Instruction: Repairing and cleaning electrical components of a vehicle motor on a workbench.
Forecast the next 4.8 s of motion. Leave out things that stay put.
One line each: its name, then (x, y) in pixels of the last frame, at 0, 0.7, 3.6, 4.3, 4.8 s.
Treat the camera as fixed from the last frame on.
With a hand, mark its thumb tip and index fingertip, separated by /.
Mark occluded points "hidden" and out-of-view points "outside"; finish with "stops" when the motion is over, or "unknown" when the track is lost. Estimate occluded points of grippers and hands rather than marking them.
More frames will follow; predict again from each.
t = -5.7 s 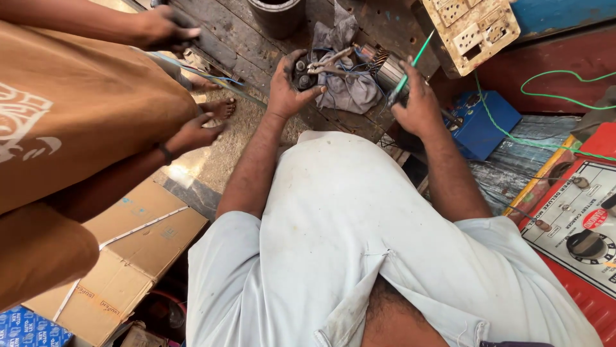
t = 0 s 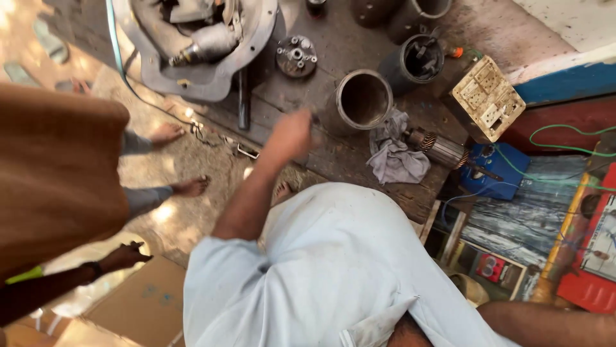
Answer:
grey cloth rag: (395, 154) (395, 154) (395, 154) (391, 131) (372, 137)
thin blue wire: (464, 197) (473, 158) hidden hidden hidden
left hand: (322, 134)/(322, 106) (391, 147)/(401, 120) (324, 168)/(317, 155) (325, 185)/(312, 175) (392, 154)/(381, 145)
right hand: outside (593, 221)/(574, 181) unknown

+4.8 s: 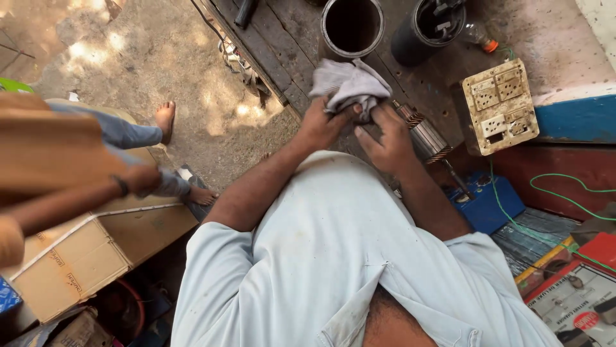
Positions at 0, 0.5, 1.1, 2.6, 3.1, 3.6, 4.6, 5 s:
grey cloth rag: (350, 85) (401, 103) (494, 175) (475, 235) (472, 233) (470, 238) (442, 231) (435, 236)
left hand: (361, 112)/(359, 99) (399, 102)/(399, 102) (300, 69)/(286, 48) unknown
right hand: (357, 131)/(361, 111) (375, 137)/(410, 107) (492, 175)/(511, 167) (468, 238)/(485, 236) (461, 237)/(476, 234) (461, 241)/(476, 239) (431, 241)/(445, 241) (422, 247)/(435, 249)

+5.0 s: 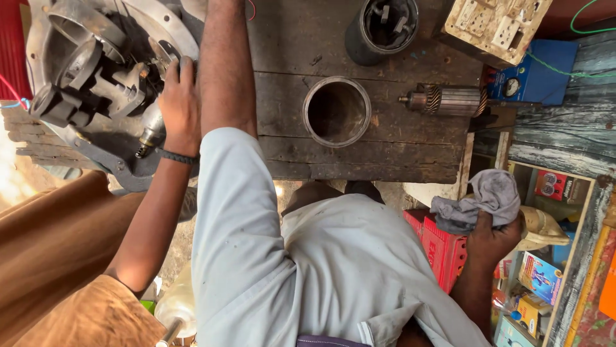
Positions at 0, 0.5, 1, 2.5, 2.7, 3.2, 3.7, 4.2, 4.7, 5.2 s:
grey cloth rag: (483, 200) (486, 180) (499, 150) (467, 111) (461, 112) (457, 110) (457, 112) (463, 112) (465, 127) (447, 129)
motor armature with copper windings: (452, 100) (452, 100) (452, 100) (421, 101) (418, 102) (420, 102) (421, 106) (428, 106) (439, 119) (428, 115)
left hand: (194, 74)/(188, 56) (181, 74)/(189, 63) (259, 112)/(255, 100) (315, 172)/(303, 169) (308, 165)/(301, 164) (227, 154)/(205, 156) (210, 140)/(194, 143) (259, 132)/(252, 127) (415, 99)/(405, 88) (419, 122)/(409, 111)
right hand: (486, 206)/(498, 198) (491, 179)/(502, 168) (517, 146)/(534, 137) (455, 117)/(457, 96) (451, 119)/(456, 100) (450, 118)/(455, 98) (451, 121)/(454, 101) (457, 124)/(464, 103) (458, 135)/(465, 114) (449, 141)/(454, 124)

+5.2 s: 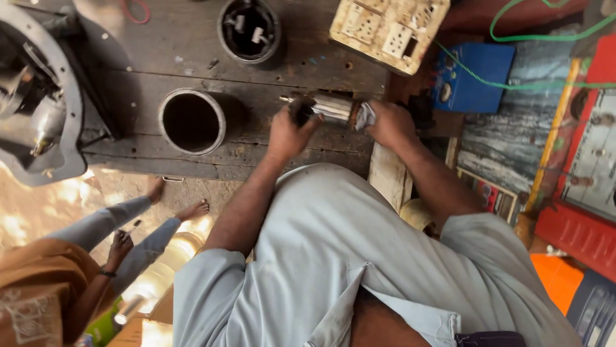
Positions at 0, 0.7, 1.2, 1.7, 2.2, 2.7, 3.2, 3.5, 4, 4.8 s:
grey cloth rag: (365, 116) (367, 131) (385, 118) (399, 92) (398, 99) (409, 109) (435, 121) (443, 121) (452, 138) (447, 139)
motor armature with copper windings: (330, 107) (336, 117) (338, 105) (340, 92) stops
cream electrical socket box: (389, 27) (389, 27) (389, 27) (378, 38) (388, 40) (408, 52) (445, 72) (459, 76) (473, 91) (467, 101)
left hand: (321, 116)/(312, 103) (320, 102)/(312, 86) (320, 123)/(313, 96) (321, 130)/(316, 102) (320, 135)/(316, 104) (317, 134)/(312, 104) (316, 133)/(312, 104) (317, 131)/(312, 100) (314, 132)/(308, 95) (313, 133)/(305, 90)
right hand: (368, 128)/(371, 110) (362, 141)/(365, 125) (375, 119)/(380, 106) (409, 60)/(406, 62) (401, 70)/(396, 62) (419, 87)/(414, 81) (448, 108)/(443, 100) (456, 111)/(451, 100) (472, 125)/(467, 109) (475, 128)/(471, 114)

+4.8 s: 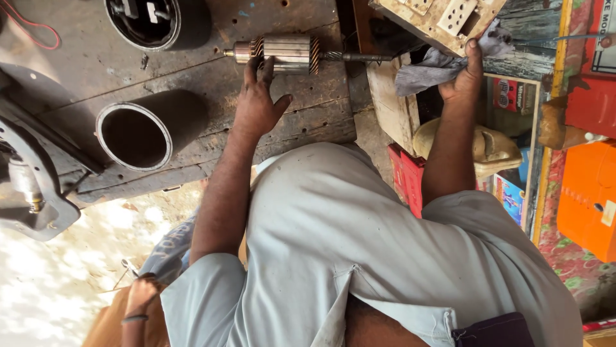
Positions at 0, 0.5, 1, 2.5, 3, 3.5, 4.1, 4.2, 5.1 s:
grey cloth rag: (443, 66) (438, 54) (411, 60) (406, 30) (401, 24) (396, 19) (412, 29) (418, 37) (213, 120)
cream electrical socket box: (443, 19) (451, 16) (425, 16) hidden hidden hidden outside stops
left hand: (290, 101)/(268, 55) (293, 102)/(272, 54) (292, 101)/(271, 52) (291, 101)/(272, 49) (286, 100)/(266, 45) (279, 99)/(259, 46) (286, 93)/(267, 41) (288, 92)/(270, 40) (212, 125)/(184, 100)
right hand: (471, 43)/(466, 28) (465, 36)/(464, 29) (436, 39)/(427, 32) (444, 11)/(445, 14) unknown

